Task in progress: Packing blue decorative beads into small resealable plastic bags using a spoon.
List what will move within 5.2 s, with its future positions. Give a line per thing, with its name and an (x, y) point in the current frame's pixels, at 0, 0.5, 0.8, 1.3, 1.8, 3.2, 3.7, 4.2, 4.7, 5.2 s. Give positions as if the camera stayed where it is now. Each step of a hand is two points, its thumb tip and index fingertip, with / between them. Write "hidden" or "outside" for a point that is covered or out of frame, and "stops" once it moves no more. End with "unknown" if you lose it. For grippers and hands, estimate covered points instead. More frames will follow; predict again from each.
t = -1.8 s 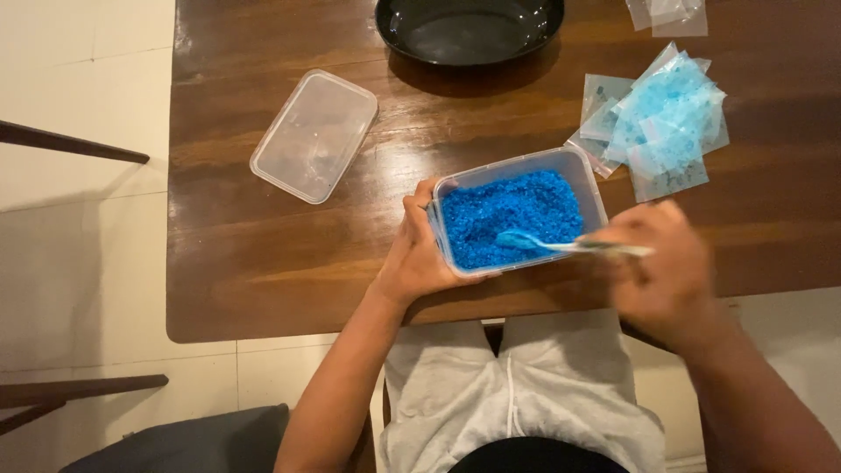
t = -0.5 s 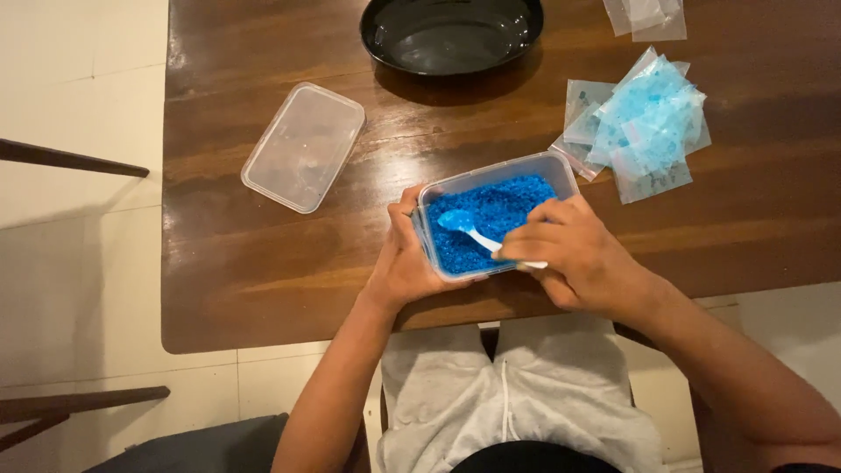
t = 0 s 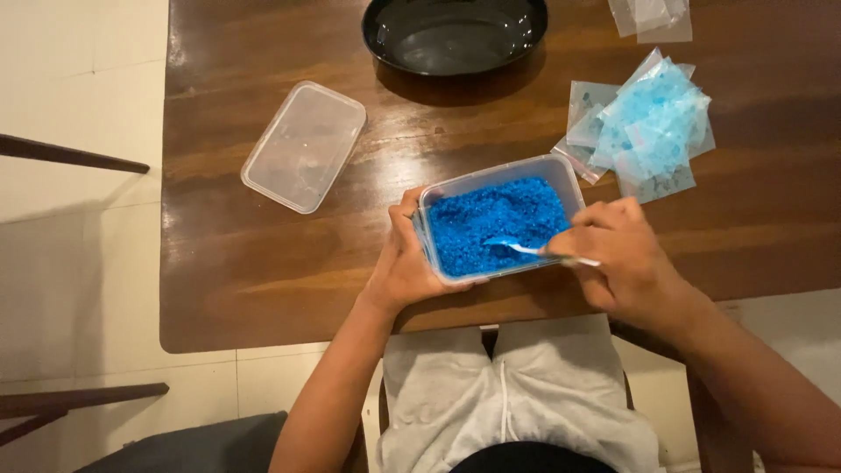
white plastic spoon: (539, 252) (571, 221) (557, 213) (516, 247) (580, 197) (524, 252) (606, 220) (560, 248) (597, 210) (599, 222)
left hand: (486, 280)/(423, 209) (485, 280)/(423, 209) (480, 283)/(429, 201) (481, 280)/(429, 202) (485, 280)/(424, 210) (483, 279)/(435, 196) (480, 282)/(431, 201) (485, 281)/(423, 209) (484, 279)/(424, 204) (481, 281)/(429, 200)
right hand: (586, 254)/(547, 256) (597, 218)/(578, 224) (575, 214)/(561, 214) (534, 262)/(530, 260) (607, 186)/(596, 195) (544, 271)/(530, 261) (631, 219)/(628, 217) (597, 248)/(573, 250) (631, 207)/(616, 209) (625, 226)/(613, 226)

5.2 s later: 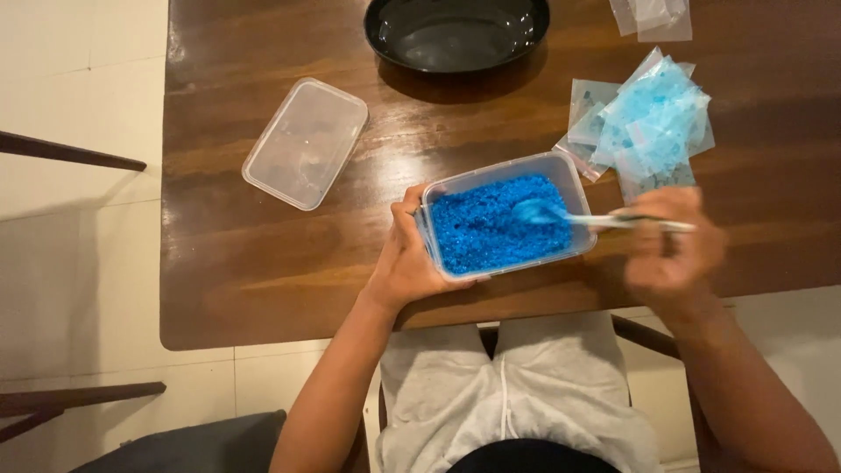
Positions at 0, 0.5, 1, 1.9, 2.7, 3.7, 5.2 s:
clear plastic tub of blue beads: (507, 217) (503, 216) (502, 199) stops
white plastic spoon: (601, 221) (565, 160) (539, 124) (548, 129) (549, 131) (579, 129) (580, 112)
small resealable plastic bag: (422, 229) (418, 227) (376, 197) (440, 117) (460, 127) (475, 141) (499, 162)
left hand: (483, 279)/(431, 198) (477, 275)/(426, 198) (428, 269)/(375, 156) (480, 133)/(452, 96) (505, 155)/(467, 97) (522, 185)/(479, 106) (537, 187)/(489, 148)
right hand: (627, 224)/(614, 225) (579, 128)/(571, 165) (558, 77)/(534, 104) (569, 88)/(541, 98) (572, 86)/(545, 106) (614, 69)/(598, 91) (623, 71)/(594, 91)

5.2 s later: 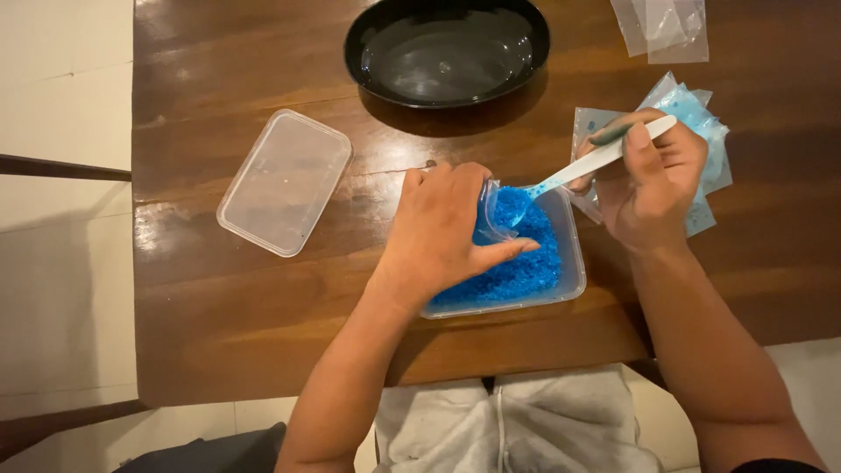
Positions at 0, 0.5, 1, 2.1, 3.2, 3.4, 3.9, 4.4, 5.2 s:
white plastic spoon: (581, 167) (574, 190) (478, 220) (503, 214) (665, 119) (648, 210) (577, 293) (567, 276) (570, 267)
small resealable plastic bag: (491, 214) (500, 220) (477, 223) (473, 225) (439, 221) (404, 205) (426, 210) (431, 214) (434, 214)
left hand: (533, 244)/(481, 197) (541, 245)/(481, 209) (522, 235)/(479, 183) (524, 250)/(467, 213) (501, 248)/(446, 198) (463, 217)/(405, 185) (487, 219)/(417, 196) (490, 220)/(422, 200) (495, 223)/(425, 200)
right hand: (630, 127)/(596, 143) (607, 183)/(575, 166) (476, 219)/(450, 198) (490, 224)/(471, 225) (766, 7)/(670, 76) (733, 154)/(666, 182) (597, 310)/(603, 305) (599, 295)/(599, 290) (601, 292)/(598, 282)

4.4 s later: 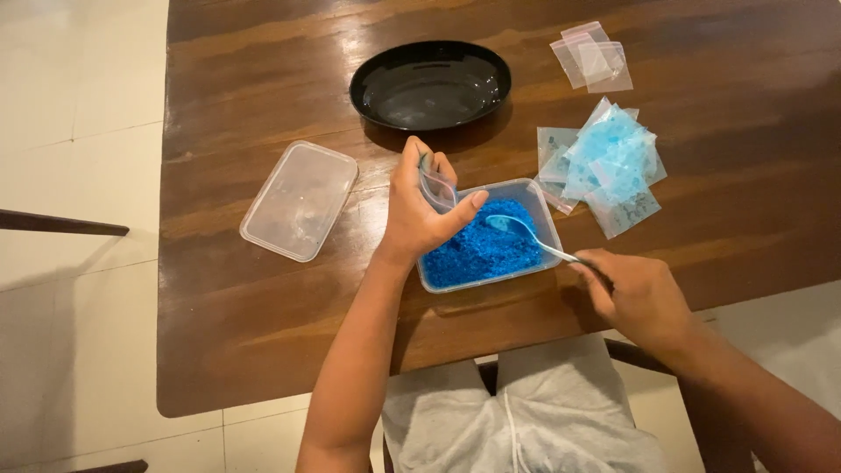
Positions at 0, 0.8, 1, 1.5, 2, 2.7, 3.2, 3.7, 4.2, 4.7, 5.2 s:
clear plastic tub of blue beads: (488, 236) (488, 236) (488, 236) (488, 236) (488, 236) (488, 236) (488, 236) (488, 236) (488, 236) (484, 216) (493, 198)
white plastic spoon: (548, 248) (548, 238) (550, 238) (547, 246) (547, 246) (547, 246) (547, 246) (543, 229) (504, 196) (508, 182) (519, 174)
small resealable plastic bag: (436, 188) (439, 189) (440, 189) (403, 193) (238, 382) (321, 319) (378, 292) (381, 273) (407, 261) (418, 239) (402, 221)
left hand: (483, 187)/(428, 179) (487, 190)/(430, 180) (487, 188)/(431, 180) (448, 191)/(403, 181) (264, 407)/(223, 361) (376, 317)/(319, 295) (413, 298)/(374, 268) (414, 278)/(390, 262) (477, 311)/(403, 212) (476, 270)/(417, 204) (447, 230)/(389, 178)
right hand: (576, 267)/(576, 263) (577, 261)/(574, 254) (576, 261)/(573, 256) (625, 269)/(647, 238) (462, 338)/(508, 273) (478, 361)/(466, 348) (573, 263)/(587, 235) (581, 224)/(568, 219) (521, 145)/(510, 175) (521, 140)/(513, 170) (536, 129)/(526, 160)

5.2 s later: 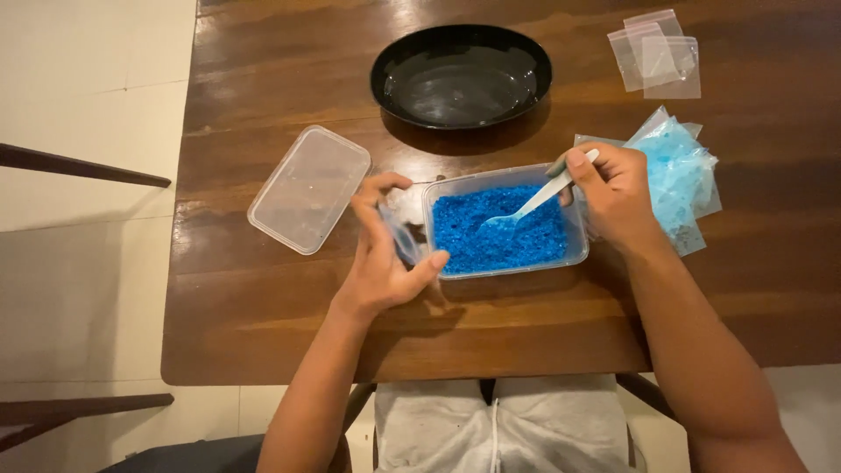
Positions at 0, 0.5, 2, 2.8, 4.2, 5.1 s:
white plastic spoon: (540, 197) (541, 196) (599, 166) (561, 191) (482, 201) (592, 143)
small resealable plastic bag: (401, 236) (444, 214) (480, 221) (488, 225) (460, 225) (463, 224)
left hand: (448, 253)/(393, 188) (480, 242)/(444, 176) (517, 247)/(480, 206) (521, 245)/(478, 216) (499, 242)/(463, 217) (491, 262)/(468, 239)
right hand: (568, 147)/(552, 179) (570, 148)/(555, 175) (675, 114)/(639, 118) (613, 145)/(590, 184) (498, 184)/(487, 202) (650, 63)/(607, 104)

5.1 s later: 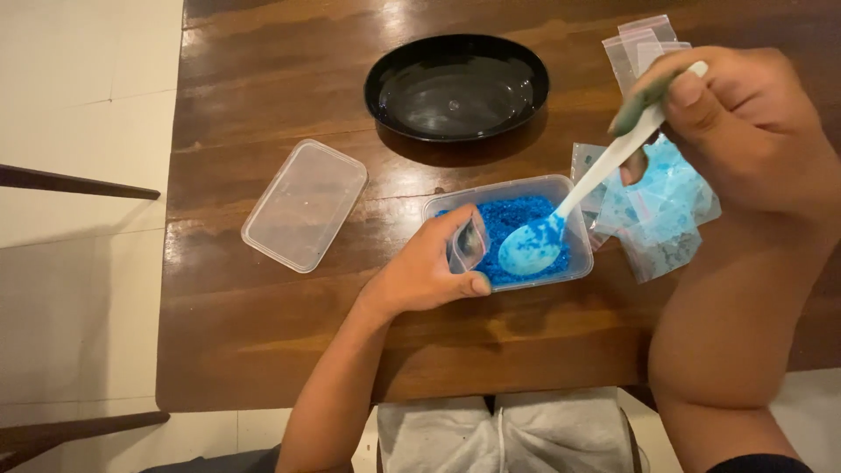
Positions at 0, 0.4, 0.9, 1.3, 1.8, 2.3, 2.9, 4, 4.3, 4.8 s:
white plastic spoon: (605, 164) (572, 170) (572, 158) (577, 156) (582, 131) (581, 185) (534, 212) (620, 173) (590, 207) (552, 239)
small resealable plastic bag: (468, 243) (477, 252) (480, 262) (483, 265) (424, 204) (450, 216) (454, 228) (490, 228) (492, 230) (486, 234)
left hand: (499, 284)/(472, 256) (509, 305)/(468, 258) (515, 323)/(466, 263) (520, 328)/(473, 265) (460, 219)/(445, 206) (484, 218)/(484, 199) (485, 235)/(471, 225) (531, 253)/(492, 221) (529, 254)/(491, 211) (523, 258)/(493, 220)
right hand: (664, 82)/(615, 120) (605, 100)/(582, 142) (607, 84)/(588, 132) (614, 79)/(592, 131) (630, 50)/(601, 92) (651, 129)/(605, 160) (568, 162)/(553, 196) (725, 115)/(680, 155) (680, 170)/(634, 210) (620, 238)/(563, 240)

